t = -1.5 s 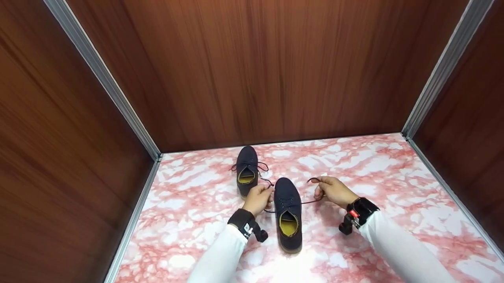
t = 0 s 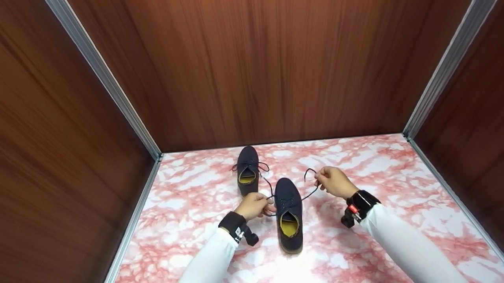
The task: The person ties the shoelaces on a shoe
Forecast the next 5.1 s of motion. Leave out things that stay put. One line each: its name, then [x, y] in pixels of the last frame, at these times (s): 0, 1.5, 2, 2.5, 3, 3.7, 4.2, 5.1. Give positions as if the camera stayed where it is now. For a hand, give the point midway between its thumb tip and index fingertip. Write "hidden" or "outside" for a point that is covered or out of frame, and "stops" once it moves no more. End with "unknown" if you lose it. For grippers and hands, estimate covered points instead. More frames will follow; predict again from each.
left hand: [275, 201] [274, 200] [275, 199] [274, 198] [273, 199] [264, 200] [267, 206] [267, 213]
right hand: [319, 175] [292, 184] [286, 203] [285, 211] [288, 206] [291, 204] stops

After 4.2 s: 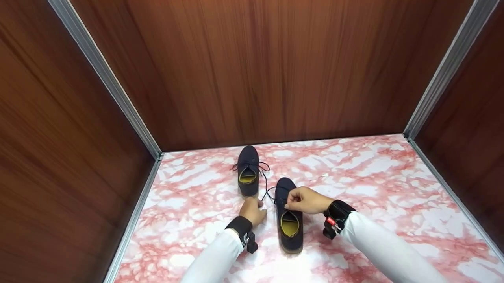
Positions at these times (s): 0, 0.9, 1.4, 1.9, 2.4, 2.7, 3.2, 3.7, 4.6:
left hand: [267, 206] [267, 213] [274, 199] [271, 195] [270, 196] [271, 198] [275, 200] [288, 210] [284, 193]
right hand: [292, 205] [294, 204] [292, 204] [294, 199] [296, 196] [299, 195] stops

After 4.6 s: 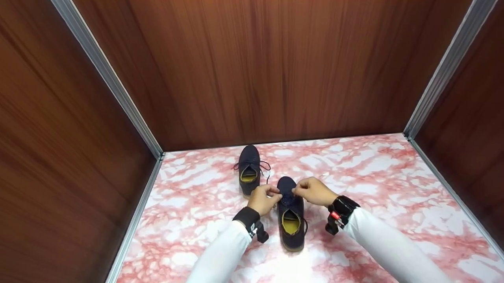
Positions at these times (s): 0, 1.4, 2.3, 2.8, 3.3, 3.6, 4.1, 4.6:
left hand: [285, 191] [293, 199] [290, 196] [290, 194] [291, 195] [290, 195] [290, 196] [286, 196]
right hand: [301, 191] [308, 200] [306, 212] [303, 209] [305, 205] [306, 207] [305, 206] [299, 200]

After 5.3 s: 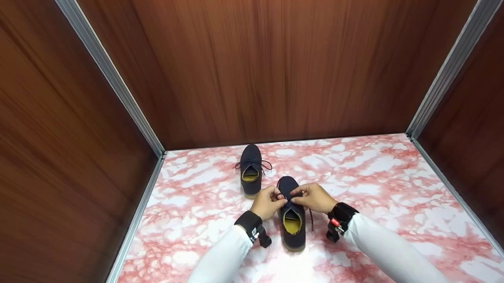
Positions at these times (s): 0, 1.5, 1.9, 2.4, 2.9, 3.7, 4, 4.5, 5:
left hand: [287, 197] [286, 200] [286, 203] [287, 207] [288, 209] [290, 197] [294, 200] stops
right hand: [295, 196] [295, 200] [297, 199] [297, 197] [297, 201] [298, 202] [299, 201] [304, 199] [303, 212]

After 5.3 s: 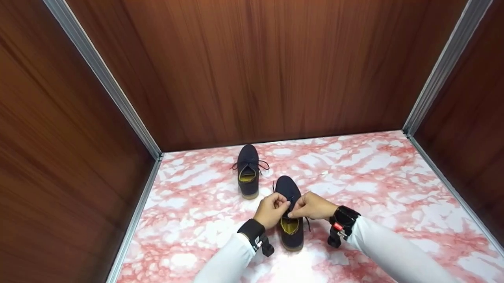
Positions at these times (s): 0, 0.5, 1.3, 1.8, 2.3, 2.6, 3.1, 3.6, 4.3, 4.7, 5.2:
left hand: [291, 201] [284, 198] [274, 198] [267, 201] [266, 202] [268, 205] [267, 203] [266, 205] [267, 208] stops
right hand: [297, 214] [303, 202] [320, 193] [324, 195] [327, 193] [327, 195] [326, 194] [329, 192] [329, 195] [329, 199] [329, 200]

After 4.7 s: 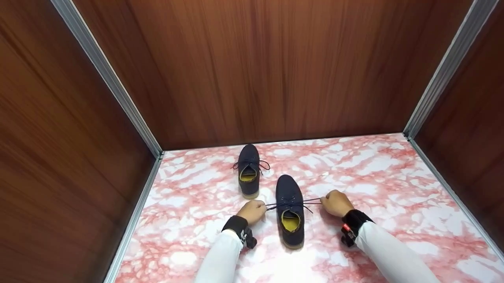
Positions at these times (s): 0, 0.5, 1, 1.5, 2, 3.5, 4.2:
navy lace-up shoe with yellow lining: [290, 211] [290, 212] [289, 212] [290, 211] [290, 211] [284, 176] [284, 171]
left hand: [268, 209] [269, 209] [268, 209] [270, 208] [283, 213] [287, 184] [286, 174]
right hand: [329, 200] [329, 201] [326, 202] [319, 203] [311, 210] [298, 182] [296, 173]

